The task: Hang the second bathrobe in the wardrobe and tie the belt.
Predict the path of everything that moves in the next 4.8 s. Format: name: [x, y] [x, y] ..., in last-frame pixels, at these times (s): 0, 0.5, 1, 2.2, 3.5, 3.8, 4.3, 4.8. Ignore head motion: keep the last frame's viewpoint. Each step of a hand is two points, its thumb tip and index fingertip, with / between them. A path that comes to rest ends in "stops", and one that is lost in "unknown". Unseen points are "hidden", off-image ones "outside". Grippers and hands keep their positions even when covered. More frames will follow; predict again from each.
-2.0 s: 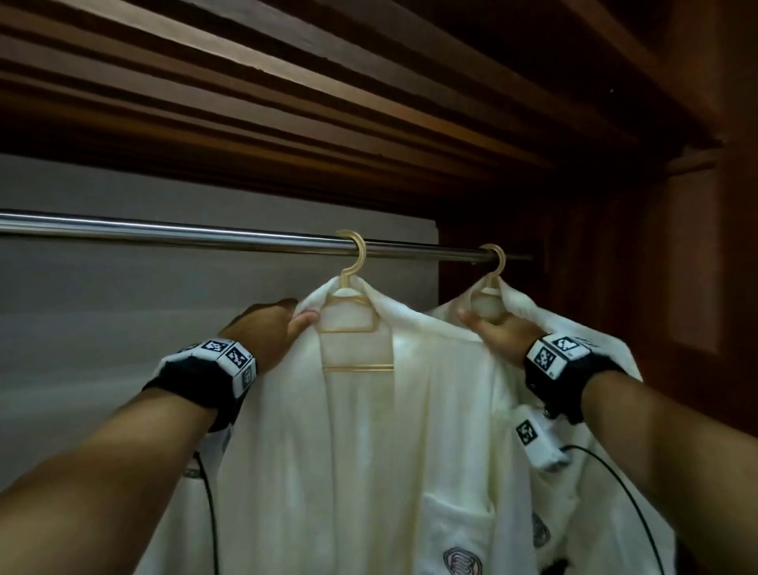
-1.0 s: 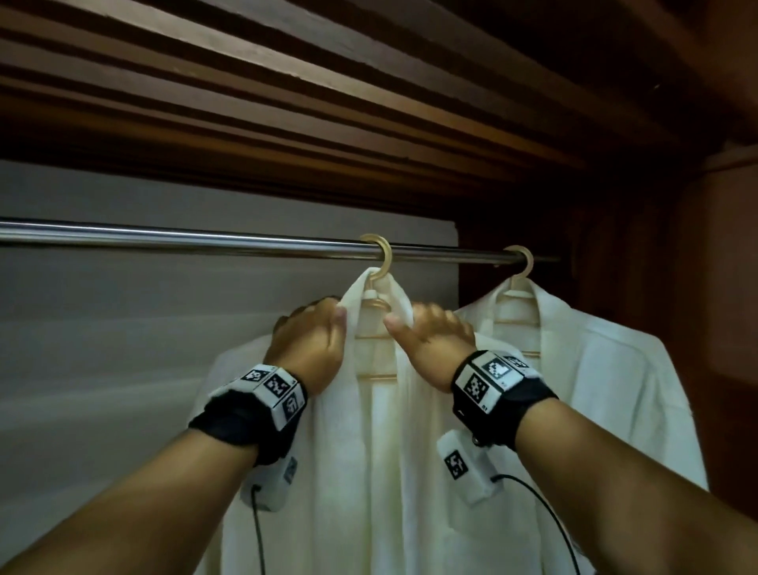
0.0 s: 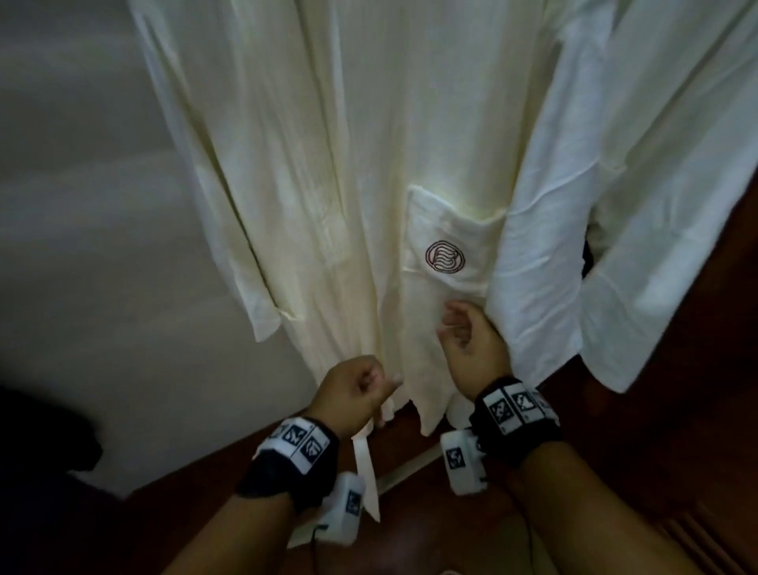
white bathrobe with pocket logo: [373, 190] [410, 222] [391, 230] [406, 209] [370, 231] [362, 232] [377, 230] [350, 224]
white bathrobe belt: [366, 468] hidden hidden hidden [408, 368] [385, 369] [303, 373] [283, 369]
left hand: [399, 377]/[376, 391] [486, 384]/[435, 331] [407, 375]/[413, 370] [336, 266]/[324, 272] [331, 356]/[343, 341] [327, 389]/[338, 370] [267, 376]/[266, 390] [269, 385]/[273, 379]
right hand: [440, 328]/[444, 306] [483, 351]/[464, 343] [426, 406]/[427, 400] [360, 357]/[368, 336] [361, 391]/[363, 386] [353, 405]/[351, 421] [379, 373]/[379, 378] [368, 373]/[372, 351]

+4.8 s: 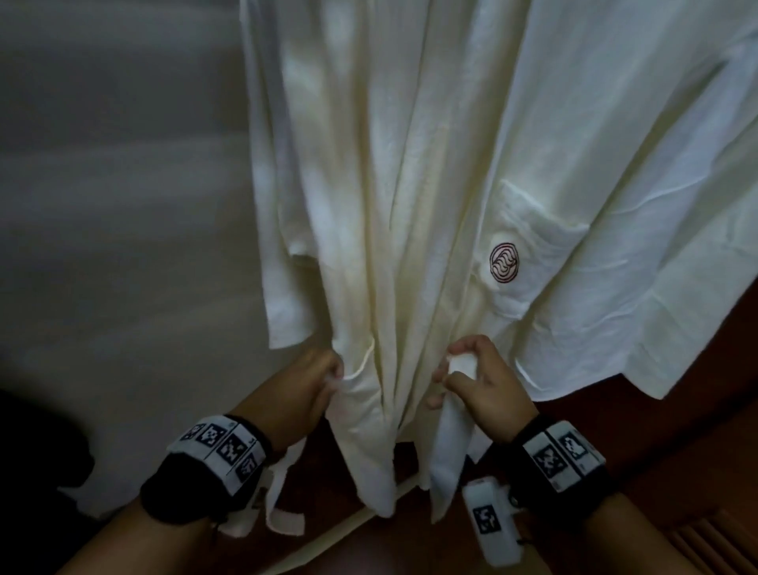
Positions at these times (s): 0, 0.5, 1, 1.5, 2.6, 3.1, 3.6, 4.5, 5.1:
white bathrobe with pocket logo: [426, 225] [422, 236] [435, 232] [430, 234] [418, 251] [435, 246] [408, 242] [431, 254] [431, 233]
white bathrobe belt: [359, 370] [380, 410] [397, 401] [407, 363] [406, 412] [437, 390] [406, 404] [427, 420] [414, 363]
left hand: [337, 388]/[343, 381] [351, 365]/[354, 367] [400, 376]/[393, 403] [392, 369]/[393, 374] [357, 397]/[355, 405] [381, 383]/[386, 387] [372, 396]/[381, 398] [376, 385]/[381, 391] [380, 339]/[386, 351]
right hand: [445, 376]/[449, 354] [402, 402]/[393, 383] [388, 410]/[398, 410] [421, 379]/[420, 343] [427, 337]/[439, 346] [468, 411]/[483, 371] [411, 348]/[401, 342] [412, 353]/[400, 399] [422, 417]/[418, 393]

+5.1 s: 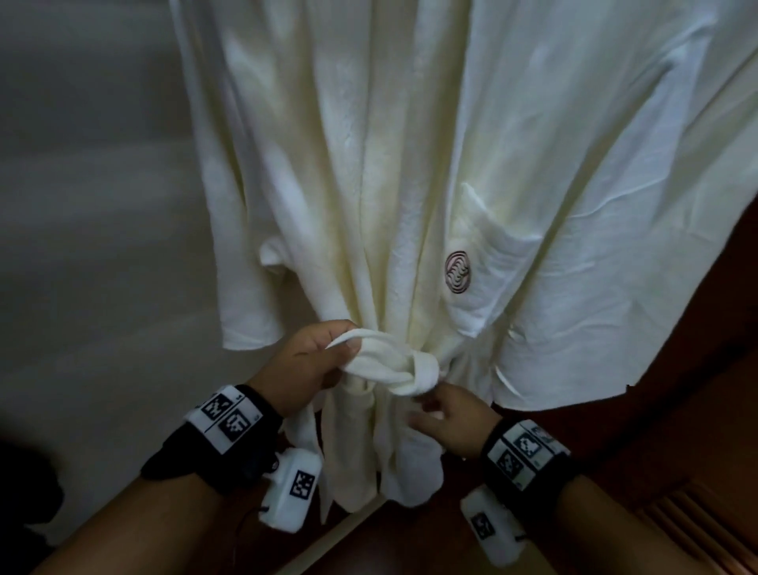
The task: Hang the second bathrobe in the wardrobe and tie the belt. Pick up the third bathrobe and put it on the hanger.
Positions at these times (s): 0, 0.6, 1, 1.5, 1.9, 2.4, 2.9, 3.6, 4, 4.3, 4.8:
white bathrobe with pocket logo: [403, 231] [376, 216] [387, 224] [430, 154] [453, 110] [541, 68] [537, 95] hidden hidden hidden hidden
white bathrobe belt: [393, 363] [394, 339] [366, 331] [396, 314] hidden hidden hidden hidden hidden hidden hidden
left hand: [357, 342]/[364, 353] [375, 317]/[392, 346] [278, 325]/[280, 330] [313, 170]/[313, 168] outside outside outside unknown
right hand: [405, 416]/[400, 392] [393, 350]/[394, 329] [475, 330]/[473, 361] [544, 157]/[556, 121] outside outside outside unknown

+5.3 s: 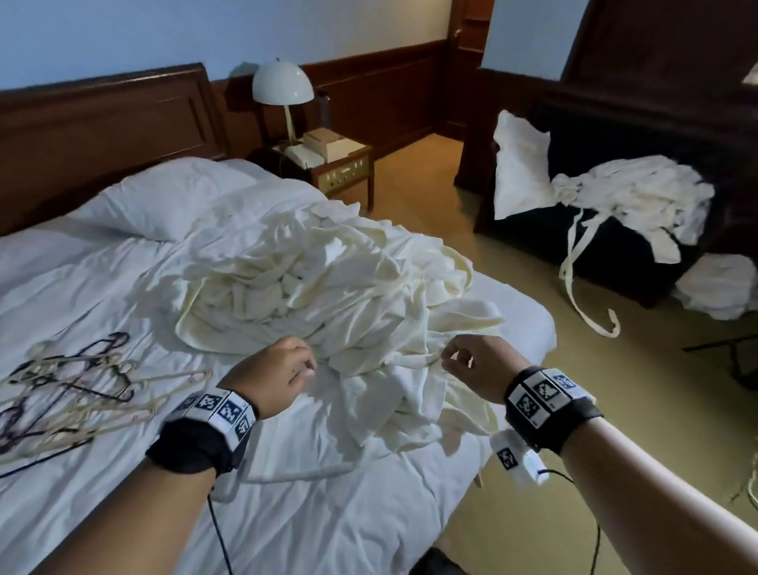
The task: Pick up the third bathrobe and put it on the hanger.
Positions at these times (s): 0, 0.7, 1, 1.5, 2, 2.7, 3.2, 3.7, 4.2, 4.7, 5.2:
white bathrobe: [284, 296] [296, 287] [288, 324] [271, 360] [128, 498] [102, 530] [137, 501] [146, 493] [113, 534] [76, 512] outside
cream plastic hanger: [89, 421] [89, 421] [89, 421] [89, 421] [89, 421] [89, 421] [89, 421] [89, 421] [95, 431] [35, 486] [111, 520]
left hand: [307, 373]/[309, 373] [296, 335]/[299, 307] [313, 357]/[317, 356] [257, 440]/[266, 433] outside outside [18, 559]/[22, 535] [79, 521]/[82, 497] outside outside outside
right hand: [446, 361]/[445, 362] [345, 293]/[349, 295] [343, 359]/[340, 359] [272, 441]/[270, 438] outside [142, 466]/[136, 454] [151, 429]/[141, 420] [139, 446]/[144, 448] [159, 414]/[154, 409] [76, 433]/[81, 438] [146, 546]/[150, 473]

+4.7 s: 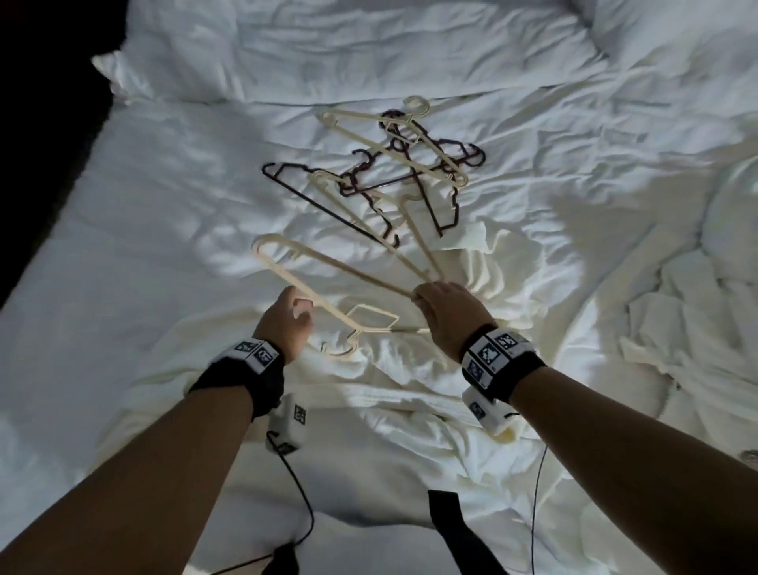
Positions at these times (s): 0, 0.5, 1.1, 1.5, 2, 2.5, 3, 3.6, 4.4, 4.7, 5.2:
white bathrobe: [373, 373] [307, 419] [264, 441] [218, 534] outside outside outside outside outside outside outside
cream plastic hanger: [361, 302] [372, 377] [295, 396] [182, 371] [152, 384] outside outside outside hidden outside hidden
left hand: [310, 315]/[313, 298] [220, 493]/[214, 470] [142, 431]/[117, 403] [139, 513]/[150, 503] outside/[167, 539] outside/[598, 424] outside [339, 512]/[301, 487] outside/[706, 517] outside/[749, 544] unknown
right hand: [420, 298]/[415, 298] [385, 440]/[423, 370] [329, 466]/[338, 433] [241, 467]/[252, 435] [246, 480]/[246, 483] outside outside/[730, 498] outside outside outside unknown

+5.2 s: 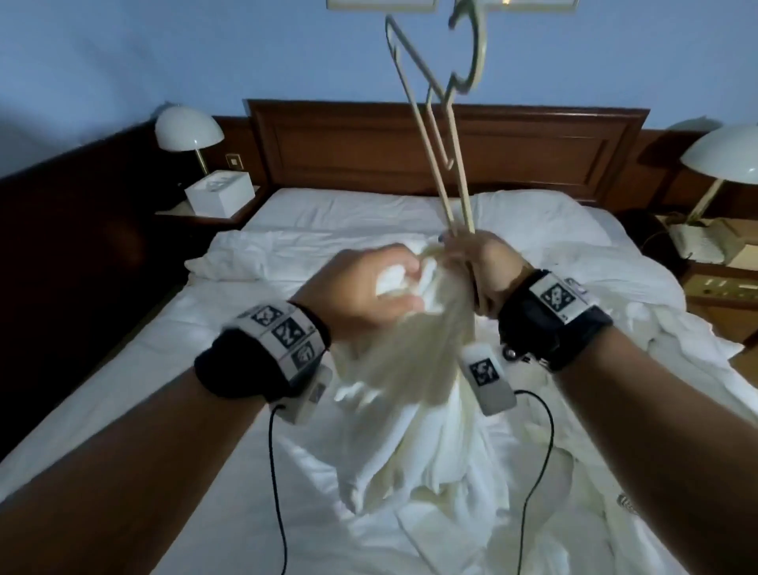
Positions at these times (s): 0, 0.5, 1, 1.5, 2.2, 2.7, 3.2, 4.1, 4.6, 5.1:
white bathrobe: [415, 397] [389, 374] [411, 439] [402, 442] [396, 454] [398, 461] [423, 487] [405, 511] outside outside
cream plastic hanger: [441, 142] [451, 131] [449, 308] [421, 305] [401, 298] [362, 409] [377, 428] [353, 480] [335, 535] outside
left hand: [429, 306]/[418, 275] [351, 240]/[347, 251] [353, 313]/[358, 315] [338, 308]/[335, 325] [333, 361]/[333, 370] [341, 378]/[329, 355] [324, 378]/[328, 404] [315, 461]/[316, 467] [317, 517]/[317, 518] outside
right hand: [440, 257]/[447, 253] [422, 226]/[466, 244] [486, 363]/[488, 380] [477, 339]/[488, 359] [457, 339]/[463, 357] [425, 395]/[432, 410] [431, 400]/[442, 396] [392, 450]/[408, 427] [358, 538]/[374, 481] outside/[32, 459]

